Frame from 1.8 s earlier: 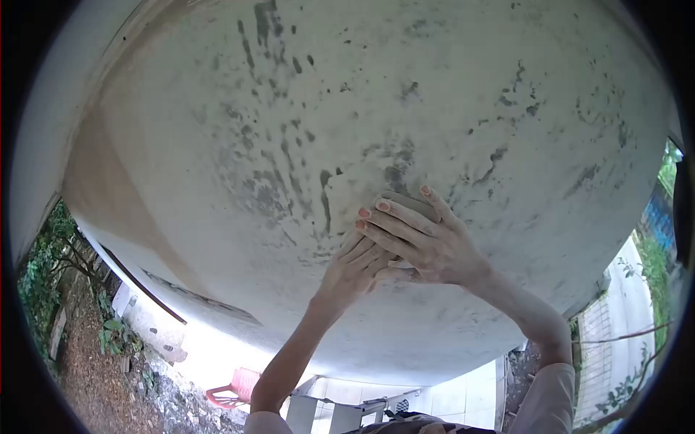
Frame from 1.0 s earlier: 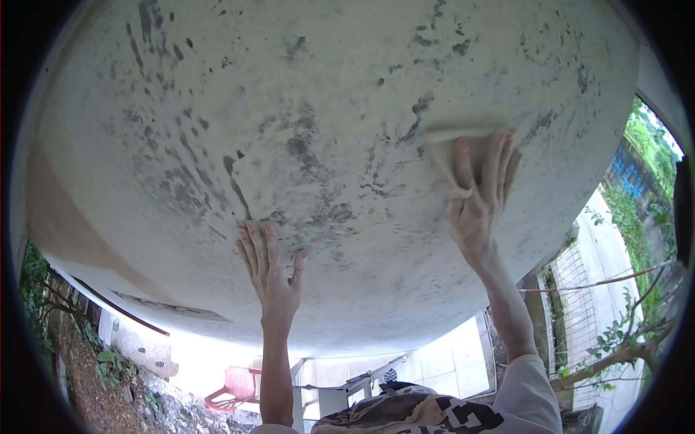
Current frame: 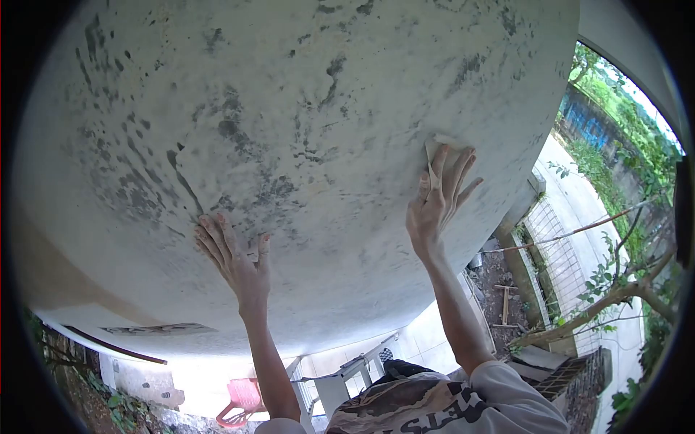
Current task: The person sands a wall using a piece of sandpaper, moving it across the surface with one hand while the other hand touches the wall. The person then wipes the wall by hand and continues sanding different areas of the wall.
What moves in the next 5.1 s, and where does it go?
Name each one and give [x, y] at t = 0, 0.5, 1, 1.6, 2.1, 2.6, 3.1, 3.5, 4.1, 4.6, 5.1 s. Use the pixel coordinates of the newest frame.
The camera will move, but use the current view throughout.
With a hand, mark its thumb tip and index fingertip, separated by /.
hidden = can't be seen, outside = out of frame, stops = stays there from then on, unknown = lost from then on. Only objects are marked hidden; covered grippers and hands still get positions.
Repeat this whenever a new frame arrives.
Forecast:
folded sheet of sandpaper: [446, 161] [430, 169] [428, 178] [411, 184] [370, 218] [372, 215] [403, 173] [385, 193] [380, 219] [359, 200] [330, 173]
right hand: [425, 172]/[438, 143] [402, 186]/[418, 157] [400, 200]/[410, 174] [386, 203]/[395, 174] [357, 227]/[363, 200] [361, 225]/[361, 199] [373, 199]/[381, 169] [372, 212]/[369, 187] [368, 230]/[362, 210] unknown

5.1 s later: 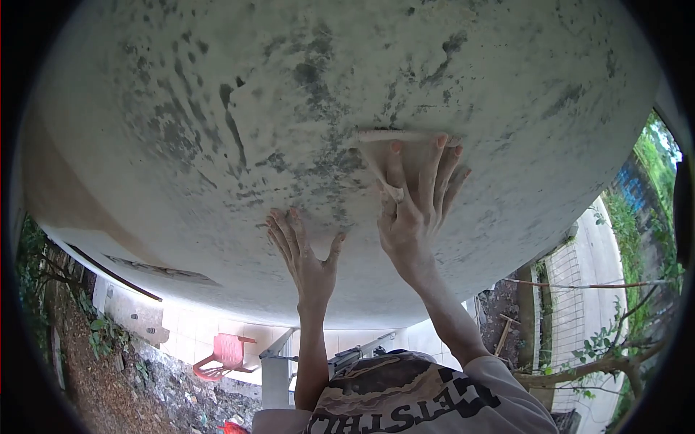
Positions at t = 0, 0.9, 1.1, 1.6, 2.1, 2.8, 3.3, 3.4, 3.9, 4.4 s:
folded sheet of sandpaper: [405, 161] [577, 28] [443, 29] [546, 27] [563, 32] [603, 38] [613, 23] hidden hidden hidden
right hand: [385, 181]/[387, 144] [538, 40]/[530, 17] [453, 61]/[442, 32] [542, 45]/[541, 16] [544, 47]/[538, 36] [601, 58]/[592, 36] [614, 43]/[602, 19] unknown

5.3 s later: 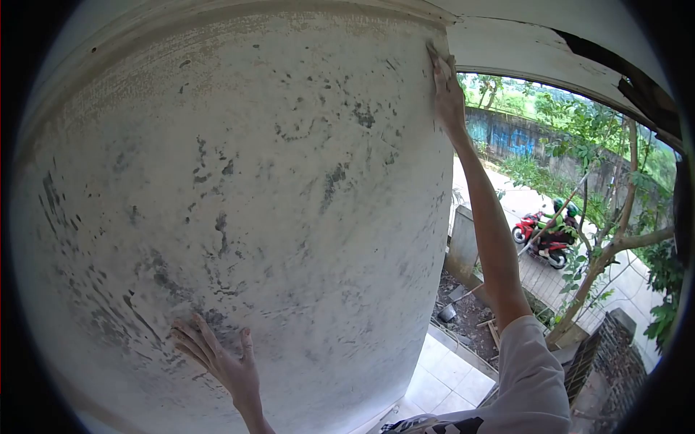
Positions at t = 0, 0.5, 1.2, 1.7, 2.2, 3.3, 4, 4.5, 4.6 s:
folded sheet of sandpaper: [440, 62] [416, 149] [365, 211] [344, 269] [335, 289] [317, 345] [352, 310] [392, 269] [410, 243]
left hand: [243, 330]/[193, 314] [245, 329]/[194, 315] [260, 339]/[210, 325] [266, 343]/[216, 331] [274, 349]/[224, 340] [280, 354]/[232, 344] unknown
right hand: [439, 67]/[443, 55] [408, 166]/[408, 144] [344, 251]/[350, 223] [327, 289]/[329, 265] [319, 314]/[316, 296] [314, 349]/[308, 334] [343, 317]/[340, 301] [383, 278]/[393, 260] [382, 282]/[393, 263]

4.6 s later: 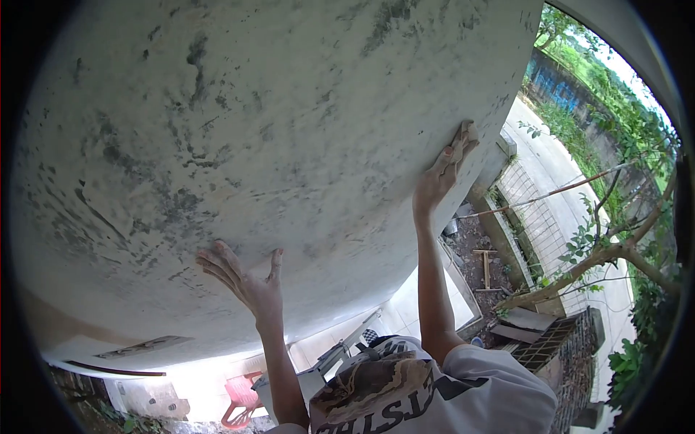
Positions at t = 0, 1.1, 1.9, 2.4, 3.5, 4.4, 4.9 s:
folded sheet of sandpaper: [463, 139] [426, 173] [474, 96] [443, 94] [252, 9] [185, 173] [124, 84]
right hand: [417, 177]/[434, 158] [412, 182]/[422, 159] [453, 107]/[468, 93] [417, 107]/[429, 81] [250, 48]/[243, 28] [198, 199]/[173, 176] [129, 128]/[114, 98]

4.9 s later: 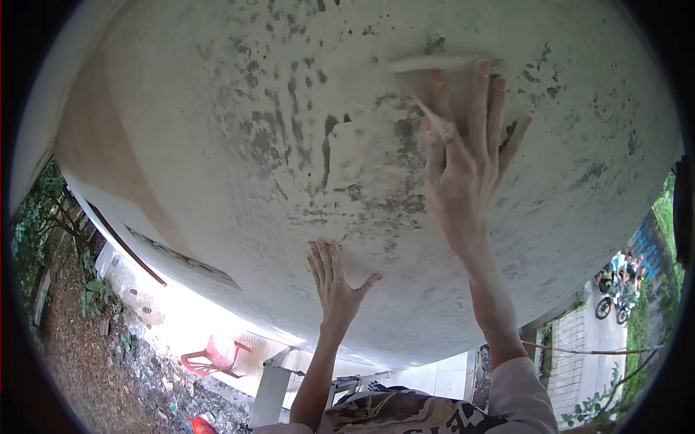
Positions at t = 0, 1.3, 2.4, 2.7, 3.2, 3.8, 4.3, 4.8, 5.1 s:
folded sheet of sandpaper: [448, 92] [313, 98] [377, 146] [349, 189] [273, 164] [237, 218] [227, 197] [227, 206] [176, 200]
right hand: [431, 125]/[428, 90] [319, 137]/[311, 115] [354, 183]/[358, 143] [339, 221]/[335, 187] [407, 240]/[403, 214] [416, 244]/[407, 219] [409, 247]/[405, 217] [406, 250]/[406, 219] [403, 253]/[404, 220]

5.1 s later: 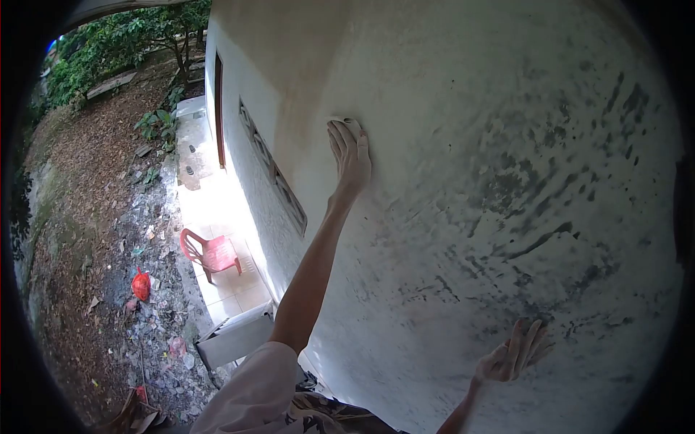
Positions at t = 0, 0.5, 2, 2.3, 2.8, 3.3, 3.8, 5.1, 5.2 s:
folded sheet of sandpaper: [346, 132] [356, 131] [356, 152] [345, 146] [397, 154] [375, 138] [323, 115] [357, 115] [404, 140]
left hand: [362, 132]/[335, 121] [373, 133]/[341, 120] [372, 149]/[340, 146] [360, 143]/[332, 140] [419, 171]/[384, 138] [401, 147]/[363, 129] [337, 112]/[316, 111] [374, 116]/[343, 106] [427, 156]/[390, 126]
right hand: [507, 346]/[521, 321] [507, 347]/[520, 322] [502, 345]/[515, 322] [501, 344]/[514, 321] [500, 331]/[507, 308] [499, 326]/[505, 301] [499, 325]/[504, 300] [495, 326]/[499, 302] [495, 326]/[499, 302]

